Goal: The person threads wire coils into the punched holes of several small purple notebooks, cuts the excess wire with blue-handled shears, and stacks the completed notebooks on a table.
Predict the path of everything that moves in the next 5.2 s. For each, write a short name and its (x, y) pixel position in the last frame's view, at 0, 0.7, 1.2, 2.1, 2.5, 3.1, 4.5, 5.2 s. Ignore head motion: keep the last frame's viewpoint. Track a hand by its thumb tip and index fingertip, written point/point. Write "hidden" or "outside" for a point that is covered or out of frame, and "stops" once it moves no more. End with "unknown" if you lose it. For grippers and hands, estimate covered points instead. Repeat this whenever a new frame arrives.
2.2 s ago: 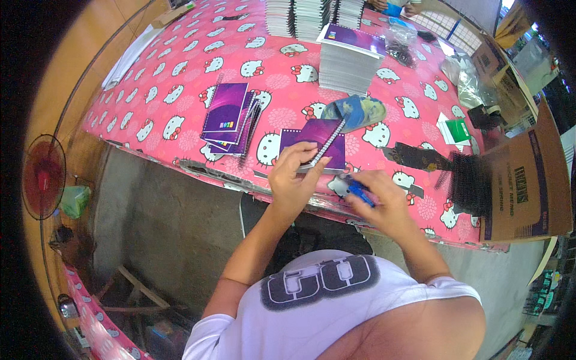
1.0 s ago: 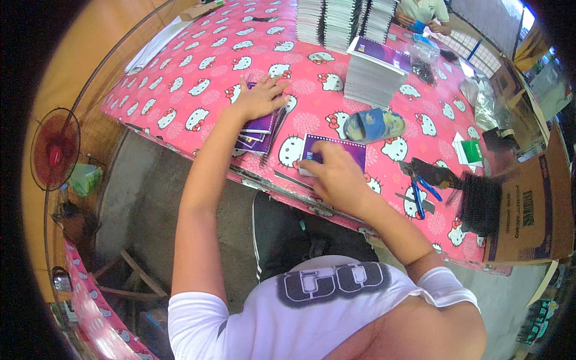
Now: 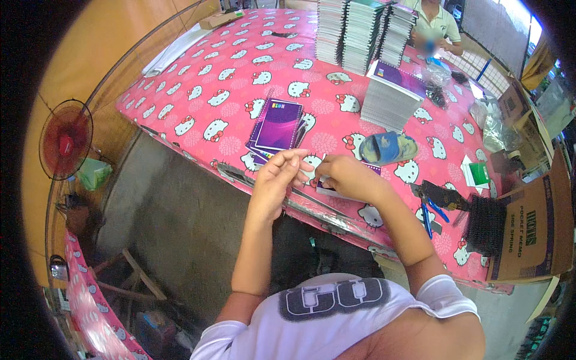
worn blue slipper: (388, 148) (388, 148) (388, 148) (388, 148) (388, 148) (388, 148) (388, 148) (413, 151)
small purple notebook: (360, 171) (350, 180) (353, 178) (361, 181) (361, 178) (358, 179) (353, 178) (365, 178)
black wire coil: hidden hidden hidden hidden hidden (396, 181) (373, 182) (384, 179)
left hand: (296, 157)/(303, 149) (324, 170)/(322, 144) (358, 181)/(357, 167) (368, 177)/(365, 172) (365, 175)/(362, 171) (366, 178)/(363, 171) (361, 182)/(362, 171) (371, 180)/(366, 163)
right hand: (326, 184)/(317, 175) (375, 178)/(384, 166) (360, 188)/(368, 177) (472, 201)/(473, 201) (436, 184)/(436, 177) (393, 179)/(391, 167) (377, 180)/(378, 171) (410, 170)/(408, 151)

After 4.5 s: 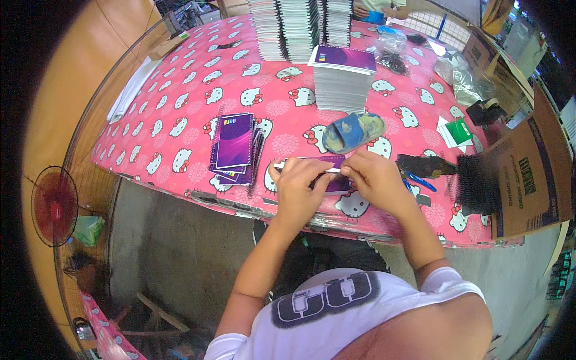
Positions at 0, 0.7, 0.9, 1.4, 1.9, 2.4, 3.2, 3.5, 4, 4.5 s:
blue-handled shears: (415, 181) (415, 181) (415, 181) (415, 181) (415, 181) (411, 183) (344, 197) (356, 218) (414, 173) (420, 176)
worn blue slipper: (353, 131) (381, 129) (356, 131) (356, 130) (367, 139) stops
small purple notebook: (322, 174) (336, 170) (336, 172) (328, 172) (326, 168) (321, 162) (314, 167) (316, 169) (228, 143) (233, 140)
small purple notebook: hidden hidden hidden (319, 187) (319, 187) (319, 187) (319, 187) (319, 187) (319, 187) (325, 171)
black wire coil: (347, 171) (356, 166) (346, 162) (332, 161) (326, 160) (320, 150) (326, 165) (330, 172) (205, 140) (254, 139)
left hand: (331, 176)/(329, 165) (341, 171)/(332, 155) (323, 165)/(314, 150) (302, 168)/(295, 151) (302, 168)/(297, 153) (301, 161)/(292, 157) (320, 182)/(314, 179) (327, 191)/(322, 188) (210, 152)/(210, 163) (210, 166)/(202, 165)
right hand: (348, 169)/(347, 160) (383, 150)/(378, 130) (373, 147)/(367, 127) (355, 151)/(343, 129) (391, 150)/(397, 128) (408, 189)/(417, 169) (345, 208)/(351, 183) (355, 199)/(343, 210) (406, 178)/(420, 164) (300, 197)/(293, 191)

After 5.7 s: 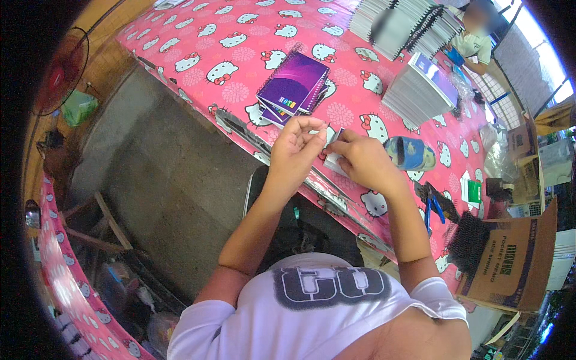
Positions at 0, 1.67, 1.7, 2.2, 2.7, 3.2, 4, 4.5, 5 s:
worn blue slipper: (409, 154) (409, 154) (409, 154) (409, 154) (409, 154) (409, 154) (407, 148) (429, 160) (409, 145)
small purple notebook: (340, 158) (370, 157) (374, 157) (386, 162) (386, 162) (383, 162) (388, 167) stops
black wire coil: hidden hidden hidden hidden (415, 181) (409, 176) (416, 183) (413, 180) (405, 171)
left hand: (322, 132)/(320, 122) (368, 155)/(369, 130) (375, 157)/(377, 134) (386, 162)/(384, 156) (387, 163)/(386, 155) (381, 166)/(382, 153) (388, 168)/(387, 154) (386, 165)/(384, 146) (380, 161)/(375, 140)
right hand: (343, 162)/(329, 151) (368, 161)/(381, 157) (367, 161)/(381, 156) (459, 206)/(461, 203) (405, 180)/(406, 169) (396, 171)/(402, 167) (415, 168)/(425, 152) (418, 170)/(421, 151) (412, 167)/(414, 143)

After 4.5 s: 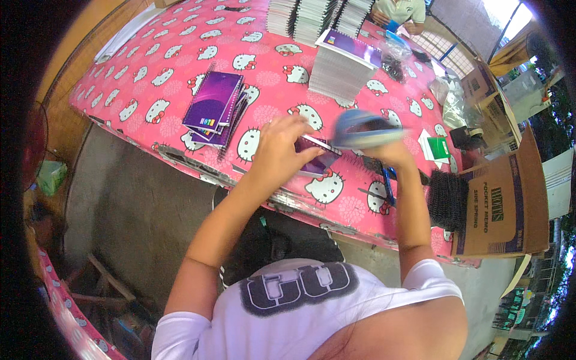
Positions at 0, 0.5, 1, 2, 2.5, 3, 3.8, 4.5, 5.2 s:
blue-handled shears: (388, 178) (388, 178) (388, 176) (387, 171) (321, 172) (386, 165) (389, 177) stops
worn blue slipper: (367, 130) (341, 123) (343, 112) (352, 125) stops
small purple notebook: (311, 151) (311, 152) (305, 150) (285, 140) (293, 136) (241, 96) (209, 93) stops
small purple notebook: hidden hidden (297, 163) (297, 163) (297, 163) (297, 163) (267, 150) (257, 155) (302, 148)
black wire coil: (347, 156) (333, 149) (322, 141) (302, 138) (307, 135) (250, 87) (193, 92) stops
left hand: (317, 150)/(309, 132) (309, 147)/(298, 129) (291, 138)/(279, 112) (296, 160)/(291, 147) (290, 156)/(292, 146) (218, 72)/(219, 58) outside outside/(339, 338) (283, 150)/(289, 124)
right hand: (359, 144)/(358, 124) (352, 143)/(347, 119) (331, 137)/(328, 112) (383, 176)/(391, 163) (319, 182)/(321, 161) (376, 170)/(384, 161) (270, 165)/(260, 157) (277, 156)/(267, 149) (315, 159)/(328, 144)

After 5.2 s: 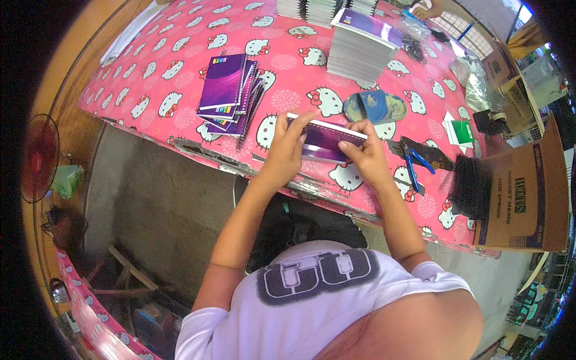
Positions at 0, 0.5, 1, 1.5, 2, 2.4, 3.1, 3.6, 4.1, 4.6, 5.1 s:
worn blue slipper: (374, 107) (374, 107) (374, 107) (374, 107) (374, 107) (374, 107) (375, 107) (405, 105) (377, 108) (339, 92) (365, 102)
small purple notebook: (327, 137) (337, 140) (337, 136) (335, 137) (332, 138) (331, 138) (333, 138) (335, 140) (335, 136) (329, 130) (309, 91)
black wire coil: hidden hidden hidden hidden (367, 142) (358, 136) (374, 145) (375, 143) (361, 131) (333, 117) (335, 85)
left hand: (305, 137)/(310, 109) (342, 139)/(339, 133) (344, 138)/(340, 129) (345, 138)/(338, 128) (343, 139)/(337, 129) (341, 139)/(339, 127) (344, 140)/(339, 128) (343, 140)/(335, 125) (335, 129)/(328, 108) (299, 118)/(294, 100) (322, 129)/(317, 119)
right hand: (339, 144)/(352, 129) (400, 142)/(409, 140) (456, 164)/(463, 167) (421, 145)/(422, 136) (369, 145)/(366, 135) (356, 142)/(362, 132) (386, 114)/(388, 97) (390, 135)/(383, 105) (380, 123)/(375, 101) (360, 106)/(355, 85) (408, 154)/(420, 138)

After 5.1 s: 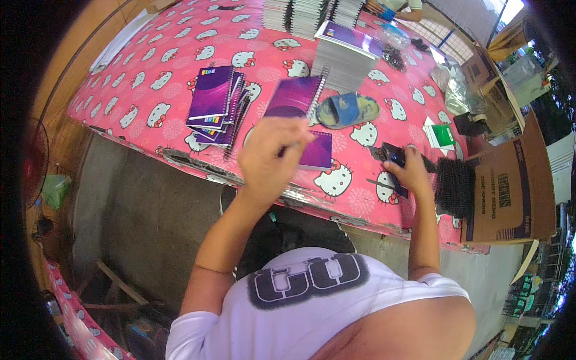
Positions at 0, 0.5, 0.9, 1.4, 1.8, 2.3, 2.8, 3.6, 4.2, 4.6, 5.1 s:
blue-handled shears: (395, 165) (342, 165) (330, 178) (371, 160) (388, 168) stops
small purple notebook: (292, 101) (301, 132) (297, 134) (211, 89) stops
small purple notebook: (312, 151) (312, 151) (312, 151) (312, 151) (302, 147) (313, 146) (315, 152) (316, 138) (344, 146) (347, 135) (339, 131)
black wire coil: (318, 94) (316, 128) (314, 133) (230, 89) stops
left hand: (305, 137)/(300, 127) (309, 147)/(304, 137) (303, 149)/(303, 142) (188, 99)/(175, 105) unknown
right hand: (390, 159)/(402, 143) (339, 171)/(340, 151) (329, 163)/(315, 160) (364, 162)/(370, 146) (271, 167)/(268, 151) (277, 164)/(272, 157) (274, 163)/(267, 154) (324, 148)/(334, 124) (314, 154)/(320, 144) (429, 167)/(434, 168) (350, 154)/(350, 143)

